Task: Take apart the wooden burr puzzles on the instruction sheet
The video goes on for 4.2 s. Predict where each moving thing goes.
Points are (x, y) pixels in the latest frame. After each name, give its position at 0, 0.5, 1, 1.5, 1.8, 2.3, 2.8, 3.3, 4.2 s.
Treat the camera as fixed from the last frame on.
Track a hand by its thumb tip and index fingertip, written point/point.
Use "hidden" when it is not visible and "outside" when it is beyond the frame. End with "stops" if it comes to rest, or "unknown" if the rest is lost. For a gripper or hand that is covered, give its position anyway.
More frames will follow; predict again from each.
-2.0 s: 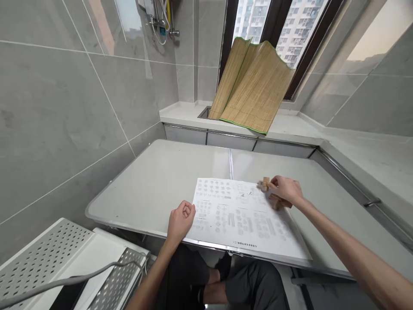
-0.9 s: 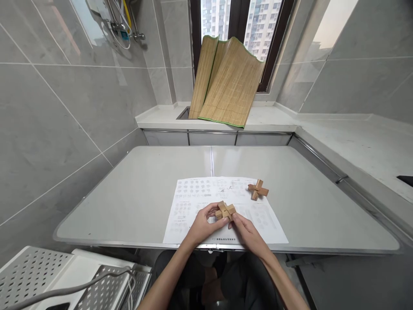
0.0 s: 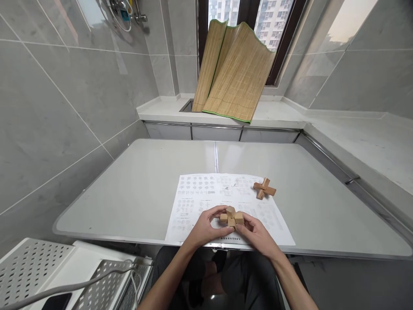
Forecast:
light wooden burr puzzle: (231, 218) (229, 214) (228, 213) (229, 215) (229, 210) (228, 213) (225, 211) (225, 214) (221, 210)
left hand: (232, 231)/(232, 209) (233, 227)/(229, 208) (233, 228)/(227, 209) (234, 231)/(230, 213) (229, 223)/(224, 206) (224, 214)/(226, 210) (220, 211)/(221, 209) (214, 220)/(210, 222) (228, 220)/(225, 201)
right hand: (234, 224)/(228, 221) (234, 221)/(233, 216) (235, 220)/(232, 214) (237, 217)/(233, 211) (238, 215)/(236, 209) (235, 218)/(231, 212) (232, 225)/(227, 220) (237, 215)/(237, 212) (235, 214)/(234, 213)

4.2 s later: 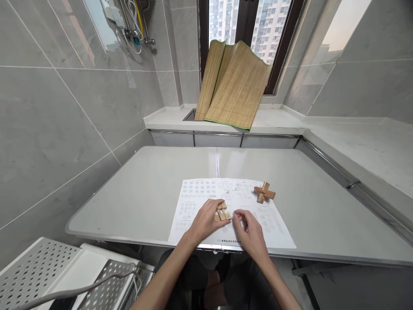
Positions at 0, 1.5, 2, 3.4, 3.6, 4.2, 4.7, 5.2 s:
light wooden burr puzzle: (222, 212) (185, 189) stops
brown slotted puzzle slat: (264, 192) (264, 192) (254, 195) (208, 214) (204, 208) (206, 208) (208, 209) (207, 214)
brown notched puzzle slat: hidden hidden hidden (202, 208) (197, 200) (203, 201) (205, 204) (200, 214)
left hand: (229, 222)/(225, 203) (213, 226)/(215, 224) (211, 226)/(213, 227) (214, 229)/(207, 202) (211, 220)/(201, 198) (213, 219)/(203, 199) (214, 219)/(203, 198) (215, 226)/(207, 200)
right hand: (235, 215)/(234, 215) (256, 208)/(256, 205) (259, 194)/(262, 199) (216, 212)/(213, 214) (211, 205)/(209, 206) (212, 204)/(211, 205) (215, 208)/(213, 205) (218, 204)/(219, 210)

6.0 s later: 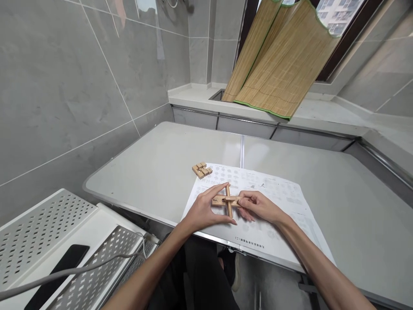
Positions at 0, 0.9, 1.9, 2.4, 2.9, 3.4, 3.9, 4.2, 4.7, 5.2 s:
brown slotted puzzle slat: (229, 202) (230, 185) (240, 178) (237, 186) (237, 196) (240, 196) (246, 197) stops
brown notched puzzle slat: (230, 200) (233, 199) (196, 183) stops
brown notched puzzle slat: (225, 201) (225, 189) (237, 177) (233, 186) (237, 195) (239, 195) (236, 196) stops
left hand: (237, 226)/(231, 184) (231, 206)/(233, 202) (195, 175)/(185, 165) (225, 177)/(221, 189) (235, 189)/(228, 194) (233, 190)/(228, 198) (230, 192)/(228, 200) stops
right hand: (238, 200)/(243, 210) (238, 188)/(240, 199) (249, 179)/(249, 190) (247, 186)/(247, 195) (248, 194)/(231, 190) (247, 196)/(236, 193) (247, 192)/(240, 190) (247, 190)/(240, 189) (249, 196)/(244, 193) (248, 195)/(242, 191)

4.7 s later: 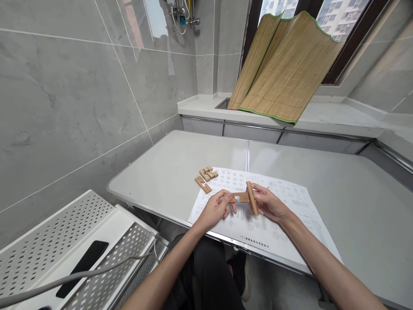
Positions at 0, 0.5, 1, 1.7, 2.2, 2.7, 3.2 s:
brown slotted puzzle slat: (252, 198) (251, 196) (254, 198) (269, 194) (240, 213) (219, 212) (190, 206)
brown notched puzzle slat: (240, 197) (239, 195) (241, 197) (227, 197) (197, 196) (199, 192) (199, 192)
left hand: (233, 192)/(232, 201) (231, 191)/(231, 200) (232, 192)/(232, 201) (214, 194)/(215, 202) (197, 182)/(189, 194) (199, 182)/(191, 189) (182, 185)/(181, 192)
right hand: (251, 195)/(247, 193) (251, 194)/(245, 191) (254, 196)/(249, 193) (268, 195)/(262, 192) (240, 212)/(237, 212) (217, 208)/(218, 207) (195, 206)/(194, 205)

